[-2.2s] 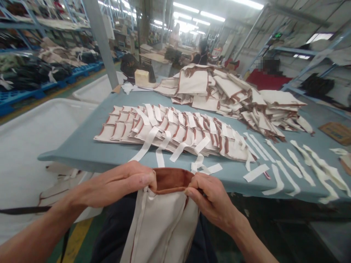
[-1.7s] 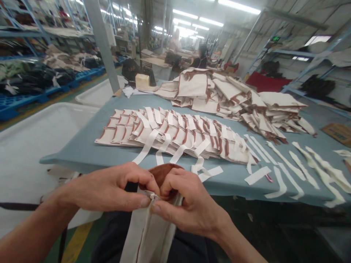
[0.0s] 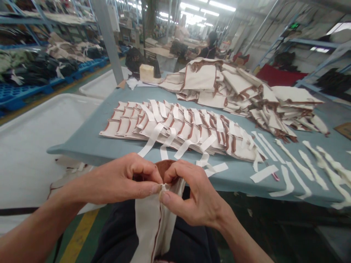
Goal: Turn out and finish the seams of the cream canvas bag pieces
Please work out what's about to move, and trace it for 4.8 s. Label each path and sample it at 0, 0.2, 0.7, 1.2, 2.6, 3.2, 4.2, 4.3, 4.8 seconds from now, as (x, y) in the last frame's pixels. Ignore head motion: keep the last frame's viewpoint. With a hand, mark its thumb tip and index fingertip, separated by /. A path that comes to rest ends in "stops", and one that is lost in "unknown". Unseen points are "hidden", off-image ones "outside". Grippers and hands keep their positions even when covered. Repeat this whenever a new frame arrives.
cream canvas bag piece with brown lining: (156, 212) (152, 210) (152, 207) (150, 204) (161, 199) (162, 203) (164, 206) stops
left hand: (159, 188)/(155, 200) (160, 188)/(153, 202) (161, 185)/(153, 197) (157, 182)/(152, 198) (166, 187)/(170, 197) (171, 188)/(170, 198) (166, 187)/(162, 204) (166, 187)/(161, 202) (161, 189)/(162, 201)
right hand: (162, 191)/(170, 191) (166, 189)/(171, 192) (169, 185)/(168, 189) (168, 182)/(168, 185) (174, 186)/(172, 196) (175, 191)/(177, 192) (173, 190)/(175, 195) (174, 188)/(176, 194) (168, 192)/(165, 181)

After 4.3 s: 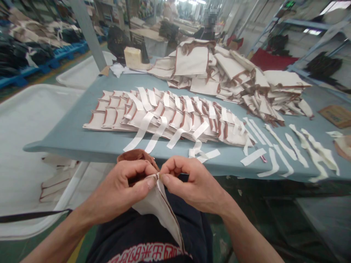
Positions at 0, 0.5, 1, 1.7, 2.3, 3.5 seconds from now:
left hand: (154, 177)/(150, 192) (149, 179)/(151, 191) (154, 182)/(151, 196) (154, 180)/(150, 194) (156, 180)/(150, 194) (162, 179)/(151, 187)
right hand: (162, 177)/(165, 183) (156, 182)/(152, 170) (151, 185)/(153, 179) (159, 181)/(156, 178) (166, 186)/(170, 187) (168, 180)/(168, 184)

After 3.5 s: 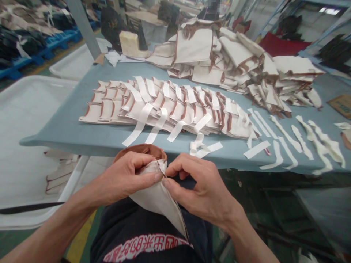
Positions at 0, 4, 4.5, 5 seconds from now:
cream canvas bag piece with brown lining: (152, 190) hidden (161, 175) (153, 179)
pink thread snips: (267, 151) (268, 156) (260, 192) (198, 185)
right hand: (168, 175)/(168, 179) (271, 147)/(269, 146) (261, 194)/(258, 192) (200, 189)/(194, 197)

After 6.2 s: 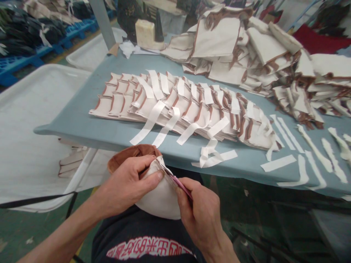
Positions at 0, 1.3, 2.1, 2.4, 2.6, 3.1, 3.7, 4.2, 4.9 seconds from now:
cream canvas bag piece with brown lining: (154, 188) (154, 197) (157, 197) (155, 198) (154, 200) (155, 185) (156, 189) (158, 190) (157, 194)
pink thread snips: (177, 182) (179, 182) (176, 183) (178, 189) (179, 190) (181, 184) (176, 186) stops
left hand: (163, 173)/(157, 184) (160, 174)/(156, 188) (164, 178)/(162, 188) (159, 183)/(153, 195) (159, 184)/(151, 195) (164, 174)/(157, 168) (158, 177)/(162, 186) (163, 175)/(161, 189) (160, 179)/(159, 192)
right hand: (181, 184)/(174, 186) (180, 183)/(175, 186) (174, 183)/(176, 200) (178, 187)/(178, 200) (179, 188)/(182, 201) (179, 185)/(174, 196) (176, 185)/(170, 196) (178, 186)/(172, 196) (176, 187)/(172, 200)

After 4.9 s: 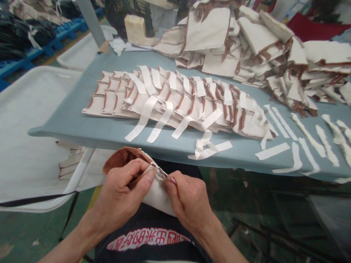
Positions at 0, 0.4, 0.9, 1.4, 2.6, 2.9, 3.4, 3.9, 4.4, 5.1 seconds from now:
cream canvas bag piece with brown lining: (149, 183) (149, 184) (150, 185) (151, 186) (151, 187) (148, 183) (149, 201) (150, 199) stops
pink thread snips: (169, 178) (169, 180) (169, 181) (169, 181) (166, 175) (169, 183) (171, 201) (170, 190) (171, 192) (164, 190)
left hand: (152, 170)/(152, 182) (150, 171)/(151, 182) (147, 172)/(149, 185) (148, 173)/(150, 187) (155, 175)/(148, 181) (154, 179)/(154, 179) (146, 195)/(147, 206) (153, 187)/(157, 195) (155, 186)/(156, 195) (157, 189)/(150, 200)
right hand: (168, 176)/(166, 190) (168, 180)/(167, 190) (167, 180)/(166, 191) (168, 181)/(167, 193) (163, 175)/(163, 190) (164, 180)/(165, 194) (171, 199)/(171, 212) (170, 189)/(168, 205) (172, 191)/(169, 202) (162, 191)/(164, 207)

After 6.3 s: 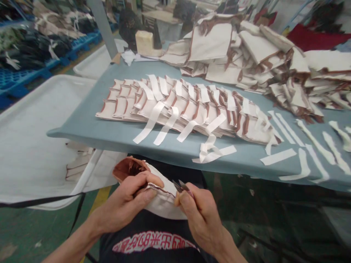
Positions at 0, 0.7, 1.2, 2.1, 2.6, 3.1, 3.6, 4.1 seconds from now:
cream canvas bag piece with brown lining: (155, 192) (155, 191) (154, 191) (154, 190) (154, 186) (153, 185) (154, 186) (155, 187)
pink thread snips: (183, 188) (175, 191) (175, 188) (172, 184) (171, 181) (169, 179) stops
left hand: (153, 189)/(159, 195) (154, 183)/(156, 188) (156, 182)/(161, 184) (156, 181)/(165, 181) (159, 177)/(146, 172) (154, 177)/(154, 184) (149, 169)/(154, 181) (156, 171)/(154, 183)
right hand: (179, 192)/(178, 214) (173, 191)/(177, 211) (172, 188)/(177, 206) (171, 186)/(176, 203) (169, 183)/(175, 200) (168, 182)/(174, 197) (170, 179)/(175, 197) (168, 179)/(175, 196)

